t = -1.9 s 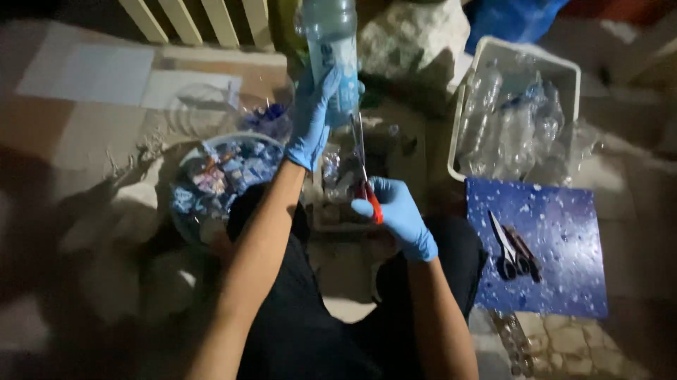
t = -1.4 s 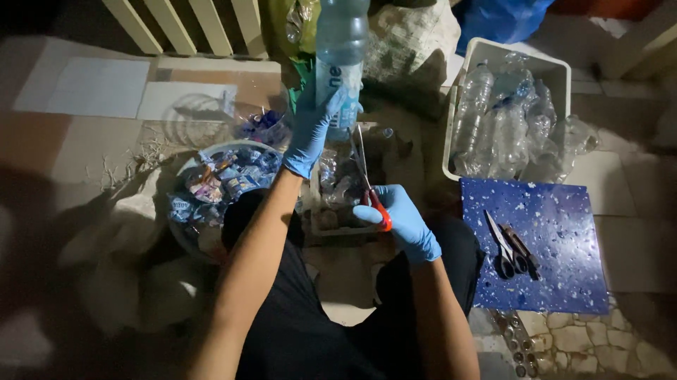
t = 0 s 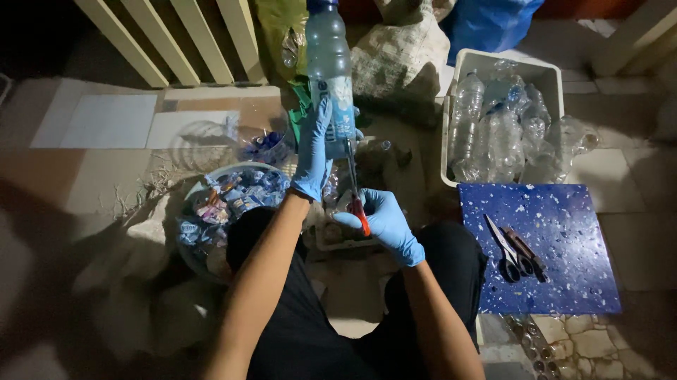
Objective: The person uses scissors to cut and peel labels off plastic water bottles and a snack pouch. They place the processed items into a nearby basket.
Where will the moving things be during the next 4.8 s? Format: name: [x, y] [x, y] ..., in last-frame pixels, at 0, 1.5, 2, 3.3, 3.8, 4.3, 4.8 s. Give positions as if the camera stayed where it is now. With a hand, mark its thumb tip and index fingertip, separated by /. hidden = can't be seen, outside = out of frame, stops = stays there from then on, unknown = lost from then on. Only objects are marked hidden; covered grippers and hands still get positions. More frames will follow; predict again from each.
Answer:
blue plastic bottle with purple cap: [330, 74] [327, 77] [339, 74] [334, 82] [336, 90] stops
left hand: [324, 105]/[344, 99] [323, 105]/[329, 87] [332, 109]/[350, 104] [335, 122]/[329, 100] [337, 123]/[336, 105] [338, 124]/[343, 114] [338, 129]/[335, 113]
right hand: [336, 221]/[358, 216] [340, 218]/[360, 213] [344, 216]/[364, 216] [362, 211]/[370, 203] [353, 219]/[350, 208] [350, 220]/[348, 211] [351, 222]/[352, 214]

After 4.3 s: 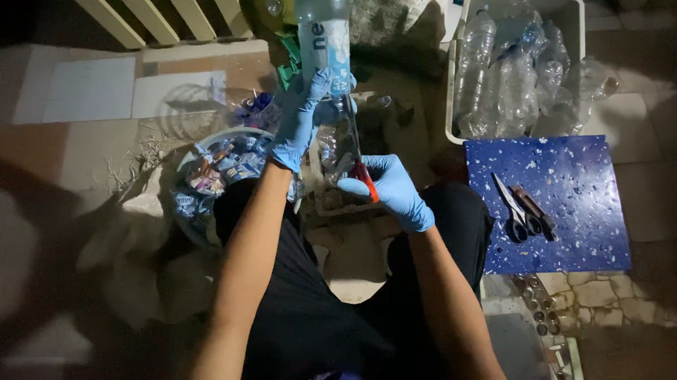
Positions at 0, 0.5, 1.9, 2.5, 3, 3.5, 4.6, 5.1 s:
blue plastic bottle with purple cap: [326, 40] [323, 40] [320, 39] [343, 45] [321, 36] [340, 40] [338, 55] [350, 62]
red-handled scissors: [359, 158] [358, 158] [362, 165] [379, 156] [567, 188] [553, 212] [587, 207] [587, 207]
left hand: [324, 78]/[331, 66] [325, 85]/[322, 65] [317, 80]/[321, 68] [336, 91]/[343, 84] [313, 81]/[325, 64] [329, 84]/[335, 71] [323, 85]/[333, 75] [337, 100]/[344, 83]
right hand: [344, 186]/[342, 176] [345, 188]/[346, 179] [349, 198]/[355, 193] [352, 182]/[363, 174] [568, 185]/[590, 195] [580, 216]/[588, 218] [350, 315]/[360, 322] unknown

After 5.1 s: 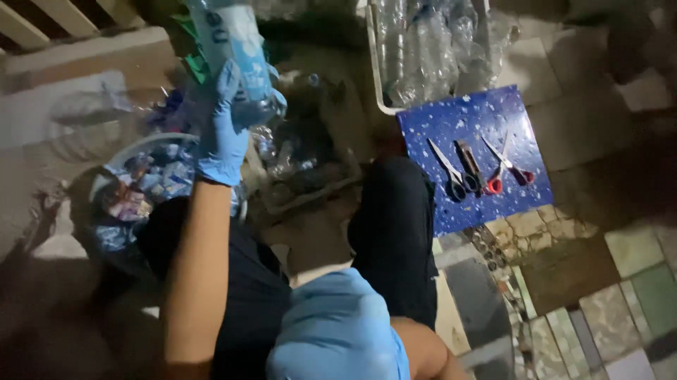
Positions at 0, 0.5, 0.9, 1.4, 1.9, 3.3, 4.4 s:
blue plastic bottle with purple cap: [233, 40] [220, 35] [235, 23] [275, 26] [291, 52] [256, 78] [110, 129]
left hand: [231, 89]/[234, 66] [216, 70]/[227, 50] [241, 77]/[264, 67] [280, 89]/[272, 57] [265, 78]/[284, 82] [234, 64]/[223, 43] [23, 120]/[42, 87]

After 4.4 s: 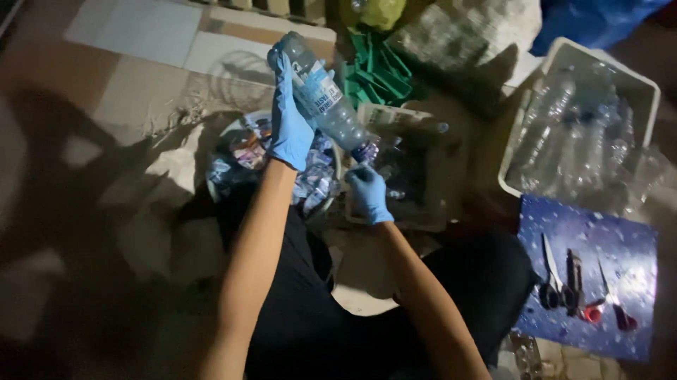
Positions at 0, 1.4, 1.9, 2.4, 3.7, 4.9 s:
blue plastic bottle with purple cap: [323, 97] [391, 159] [395, 171] [387, 155] [419, 126] [426, 115]
left hand: [283, 64]/[301, 47] [377, 109]/[397, 106] [378, 130]/[390, 115] [373, 104]/[384, 95] [388, 111]/[390, 87] [411, 132]/[416, 126]
right hand: [350, 173]/[347, 171] [418, 133]/[425, 130] [423, 131]/[430, 137] [411, 143]/[415, 130] [426, 157]/[451, 115] [625, 309]/[638, 308]

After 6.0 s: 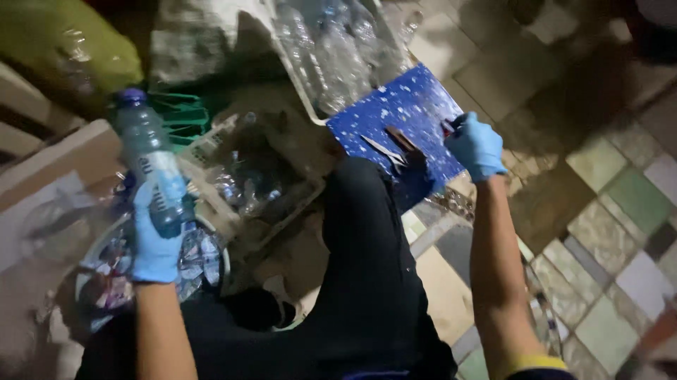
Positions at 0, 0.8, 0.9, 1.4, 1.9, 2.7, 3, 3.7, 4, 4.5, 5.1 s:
blue plastic bottle with purple cap: [154, 161] [68, 180] [64, 183] [86, 184] [88, 188] [124, 178] [141, 164] [135, 152] [137, 151] [136, 153] [150, 148]
red-handled scissors: [449, 127] [215, 264] [205, 260] [201, 266] [207, 259] [229, 244] [232, 240] [233, 241] [238, 238] [226, 236] [231, 229]
left hand: [148, 187]/[161, 177] [94, 227]/[118, 192] [91, 229]/[115, 194] [91, 231]/[116, 194] [87, 228]/[114, 187] [138, 224]/[144, 201] [158, 250]/[162, 229] [150, 273]/[154, 248] [151, 276]/[154, 250] [154, 275]/[157, 249] [159, 275]/[161, 248]
right hand: [449, 133]/[463, 127] [248, 304]/[221, 281] [243, 303]/[221, 282] [236, 308]/[235, 288] [239, 286]/[238, 277] [258, 271]/[251, 262] [261, 267]/[257, 257] [259, 272]/[243, 248] [262, 269]/[250, 250] [244, 267]/[247, 255] [254, 263]/[239, 243]

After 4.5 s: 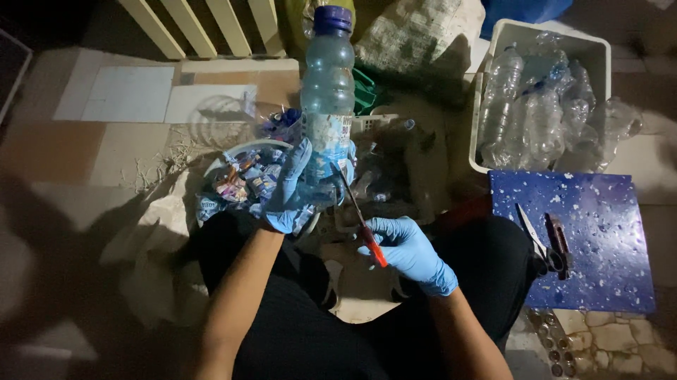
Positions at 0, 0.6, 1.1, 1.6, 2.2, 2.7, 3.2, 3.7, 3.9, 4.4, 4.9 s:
blue plastic bottle with purple cap: [327, 109] [338, 111] [340, 114] [343, 120] [335, 114] [332, 113] [336, 118] [341, 124] [336, 124] [376, 142] [350, 127]
red-handled scissors: [362, 221] [366, 217] [370, 212] [374, 211] [365, 212] [389, 208] [379, 218] [387, 222] [392, 222] [381, 210] [395, 209]
left hand: [275, 205]/[287, 187] [277, 207]/[290, 188] [313, 159]/[325, 140] [323, 167]/[327, 144] [324, 146]/[351, 146] [312, 153]/[323, 140] [319, 153]/[328, 152] [338, 170]/[338, 133] [342, 174]/[342, 139] [359, 189]/[355, 143] [344, 167]/[345, 139]
right hand: [357, 254]/[363, 246] [363, 256]/[358, 230] [363, 248]/[362, 221] [372, 250]/[366, 230] [357, 246]/[367, 242] [374, 243]/[376, 222] [373, 252]/[372, 240] [382, 251]/[393, 253] [386, 251]/[399, 253] [377, 246]/[381, 241] [383, 240]/[384, 228]

